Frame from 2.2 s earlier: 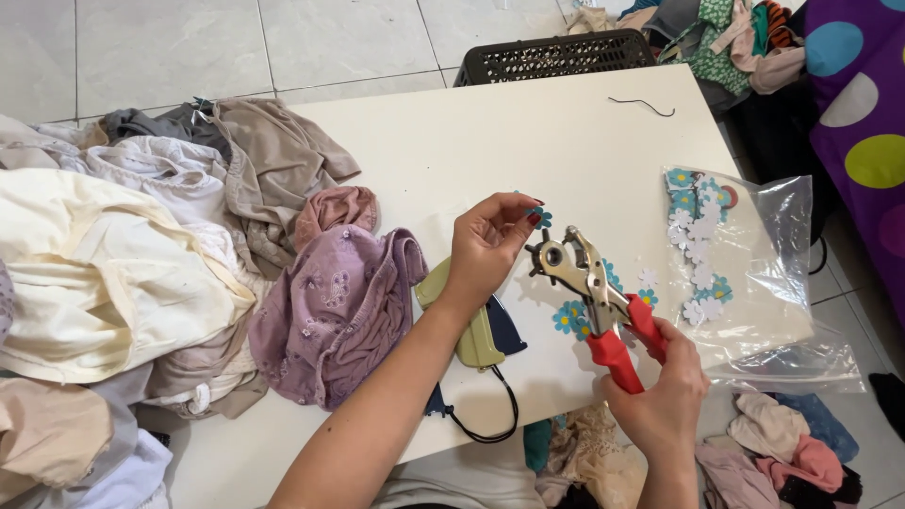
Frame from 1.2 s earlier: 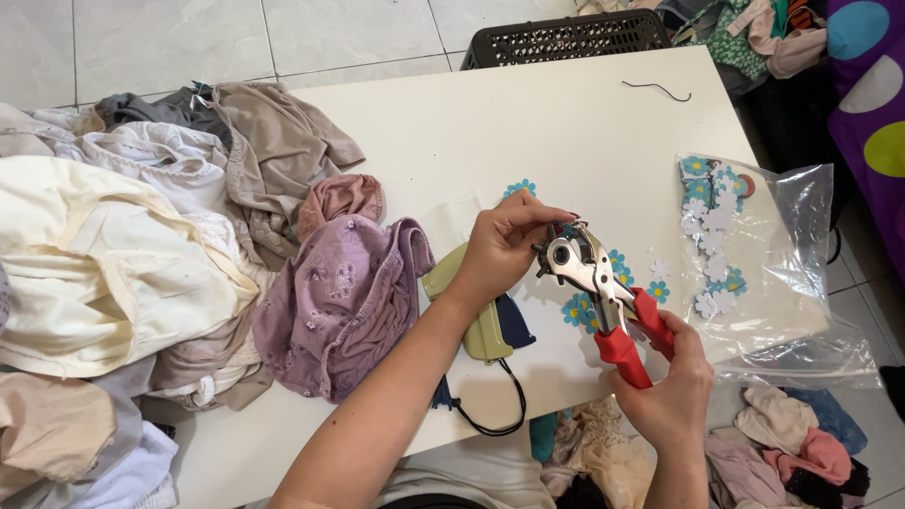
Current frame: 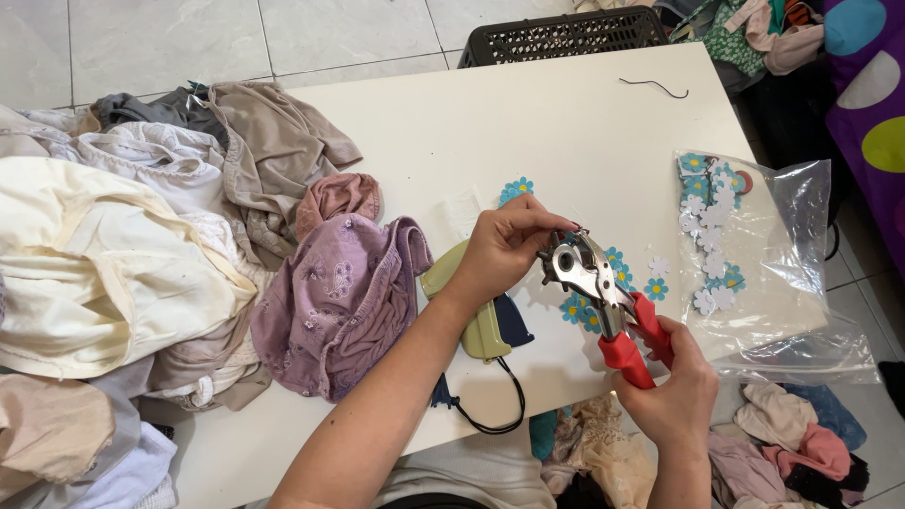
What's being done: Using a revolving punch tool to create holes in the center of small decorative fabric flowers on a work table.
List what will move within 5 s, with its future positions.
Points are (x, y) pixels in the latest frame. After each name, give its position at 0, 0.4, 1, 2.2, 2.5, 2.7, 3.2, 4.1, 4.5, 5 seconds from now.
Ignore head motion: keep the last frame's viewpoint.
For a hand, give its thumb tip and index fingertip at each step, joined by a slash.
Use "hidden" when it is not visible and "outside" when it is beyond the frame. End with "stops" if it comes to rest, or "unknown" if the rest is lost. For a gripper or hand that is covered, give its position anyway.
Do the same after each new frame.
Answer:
red-handled revolving punch pliers: (609, 303) (615, 300) (613, 286) (629, 287) (655, 301) (650, 296) (647, 293) (765, 305) (801, 305) (779, 297)
blue fabric flower: (566, 238) (572, 229) (574, 214) (599, 216) (623, 234) (621, 230) (614, 225) hidden hidden hidden
left hand: (548, 233)/(575, 225) (552, 219)/(576, 198) (665, 324)/(639, 285) (677, 310)/(667, 288) (595, 262)/(611, 209) (597, 231)/(612, 218) (601, 227)/(598, 236) (493, 201)/(509, 195) (575, 267)/(587, 263) (610, 268)/(590, 244)
right hand: (618, 369)/(650, 321) (624, 374)/(651, 322) (620, 354)/(638, 321) (625, 335)/(649, 298) (653, 348)/(664, 333) (648, 346)/(659, 328) (647, 345)/(680, 304) (694, 351)/(739, 323) (698, 349)/(758, 308) (689, 345)/(735, 321)

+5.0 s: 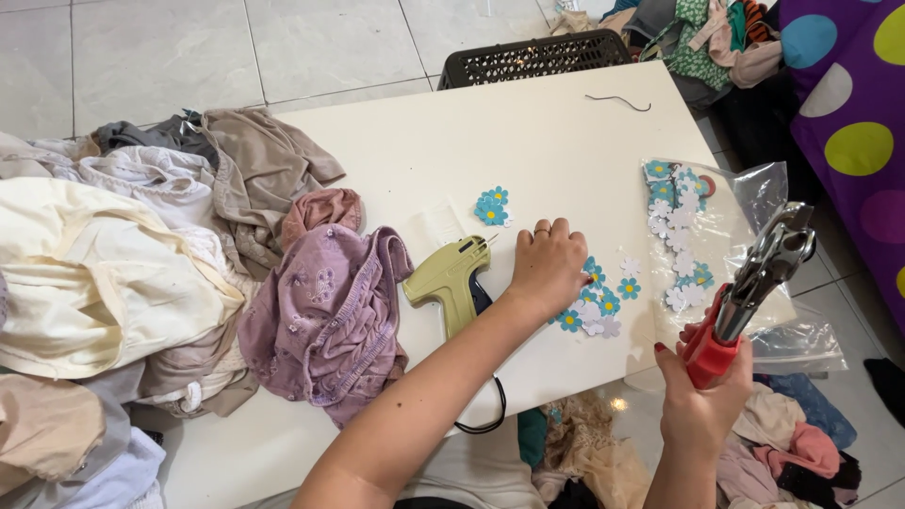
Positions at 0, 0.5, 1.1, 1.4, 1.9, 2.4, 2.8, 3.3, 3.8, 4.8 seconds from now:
red-handled revolving punch pliers: (742, 297) (721, 296) (685, 285) (644, 300) (602, 306) (599, 310) stops
blue fabric flower: hidden hidden (549, 233) (538, 226) (527, 220) (539, 237) (539, 238) (543, 243) (546, 246) (549, 248)
left hand: (589, 278)/(569, 256) (584, 274)/(578, 272) (541, 222)/(537, 226) (524, 230)/(530, 212) (525, 223)/(529, 211) (532, 234)/(535, 232) (531, 234)/(533, 235) (538, 244)/(541, 237) stops
right hand: (663, 347)/(705, 322) (649, 346)/(686, 324) (630, 346)/(676, 314) (626, 361)/(671, 328) (617, 371)/(657, 329) (618, 377)/(655, 329) (618, 373)/(653, 328) (614, 375)/(651, 328) (617, 376)/(652, 330) (616, 377)/(637, 337)

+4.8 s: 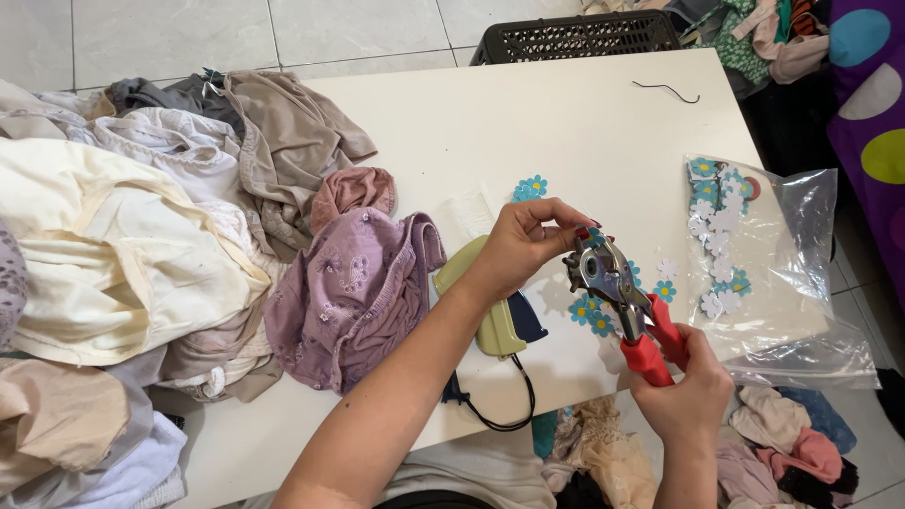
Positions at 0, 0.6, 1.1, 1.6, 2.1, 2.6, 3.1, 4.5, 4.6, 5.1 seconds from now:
red-handled revolving punch pliers: (629, 310) (639, 258) (623, 262) (627, 263) (612, 251) (611, 255) (616, 259) (702, 285) (714, 287) (725, 289)
blue fabric flower: (593, 238) (602, 165) (588, 176) (595, 181) (575, 171) (572, 174) (574, 179) hidden hidden hidden
left hand: (584, 233)/(591, 227) (665, 314)/(635, 243) (683, 287)/(664, 249) (680, 288)/(664, 256) (665, 271)/(653, 244) (665, 272)/(654, 247) (531, 201)/(535, 160) (529, 182)/(537, 180) (531, 175)/(542, 160) (595, 274)/(597, 258)
right hand: (641, 371)/(666, 333) (643, 323)/(674, 287) (631, 310)/(649, 290) (632, 308)/(648, 290) (616, 302)/(638, 293) (612, 309)/(637, 296) (633, 324)/(658, 286) (693, 354)/(747, 314) (702, 353)/(759, 315) (704, 355)/(763, 320)

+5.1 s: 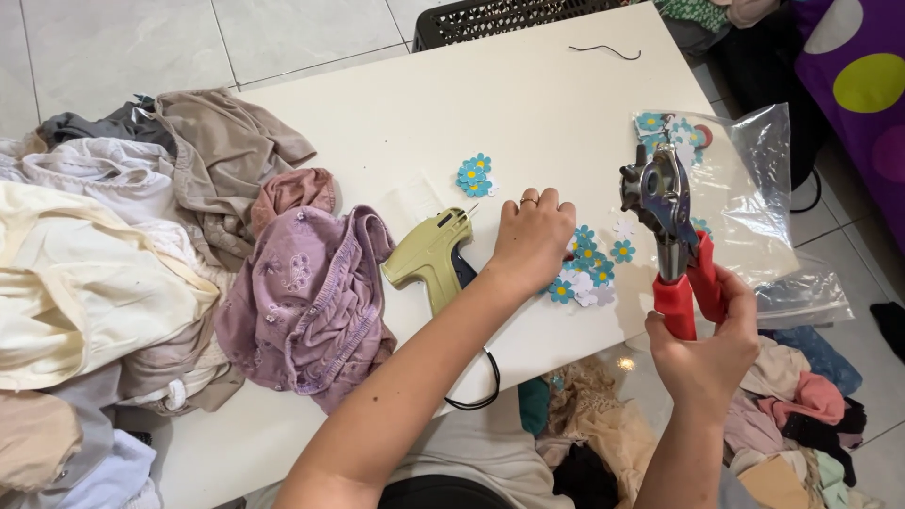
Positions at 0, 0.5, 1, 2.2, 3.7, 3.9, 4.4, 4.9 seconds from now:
red-handled revolving punch pliers: (673, 243) (663, 244) (629, 254) (575, 260) (577, 241) (565, 242) (561, 239) (558, 236)
blue fabric flower: hidden (570, 235) (505, 171) (506, 197) (520, 165) (508, 171) stops
left hand: (557, 248)/(556, 231) (573, 235)/(564, 233) (494, 174)/(486, 142) (496, 194)/(508, 183) (588, 248)/(565, 197) (600, 228)/(585, 203) (607, 231)/(587, 227) (605, 232)/(583, 222)
right hand: (660, 313)/(714, 270) (653, 313)/(704, 268) (640, 327)/(683, 275) (607, 326)/(637, 266) (601, 303)/(626, 257) (593, 304)/(615, 264) (577, 296)/(594, 262) (576, 294)/(592, 257)

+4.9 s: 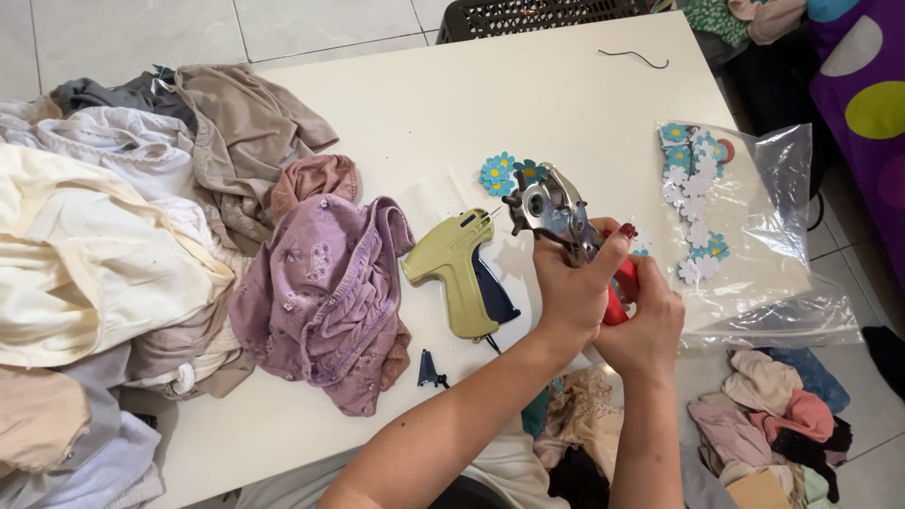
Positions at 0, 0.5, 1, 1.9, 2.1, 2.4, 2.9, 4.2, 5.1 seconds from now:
red-handled revolving punch pliers: (580, 245) (565, 240) (570, 237) (607, 245) (607, 251) (598, 255) (686, 267) (730, 271) (715, 271)
blue fabric flower: (529, 173) (515, 169) (523, 166) (556, 161) (562, 173) (554, 173) (522, 177) hidden hidden
left hand: (630, 245)/(607, 232) (611, 230)/(590, 227) (617, 233)/(591, 221) (528, 178)/(564, 139) (550, 170)/(557, 159) (546, 168)/(543, 171) (508, 161)/(517, 165) (587, 264)/(589, 265) (604, 265)/(600, 267)
right hand: (594, 304)/(613, 268) (577, 299)/(601, 269) (579, 299)/(603, 267) (615, 310)/(638, 262) (612, 315)/(635, 268) (610, 333)/(641, 268) (659, 348)/(704, 293) stops

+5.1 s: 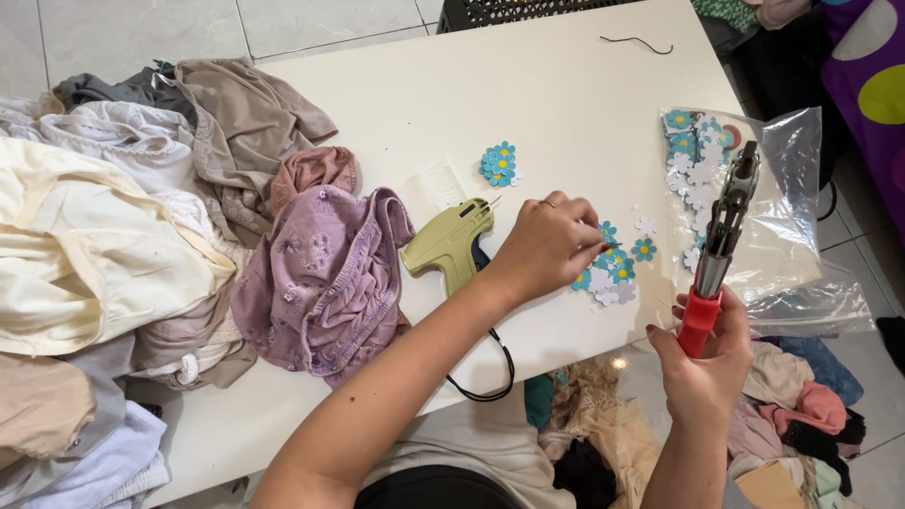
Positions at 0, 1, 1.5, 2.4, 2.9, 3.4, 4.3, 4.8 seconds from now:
red-handled revolving punch pliers: (715, 254) (602, 262) (603, 264) (602, 265) (602, 266) (606, 266) (590, 238) (590, 243)
blue fabric flower: (604, 247) (539, 181) (545, 191) (546, 193) (546, 195) (549, 196) (533, 159) (538, 173)
left hand: (603, 250)/(599, 253) (528, 176)/(533, 177) (539, 185)/(539, 184) (540, 187)/(540, 186) (541, 188)/(543, 185) (542, 189)/(544, 187) (645, 246)/(614, 207) (646, 246)/(611, 215)
right hand: (656, 327)/(704, 283) (620, 328)/(656, 267) (621, 325)/(657, 268) (620, 323)/(656, 269) (618, 319)/(651, 273) (623, 326)/(650, 281) (615, 304)/(635, 263) (619, 294)/(622, 273)

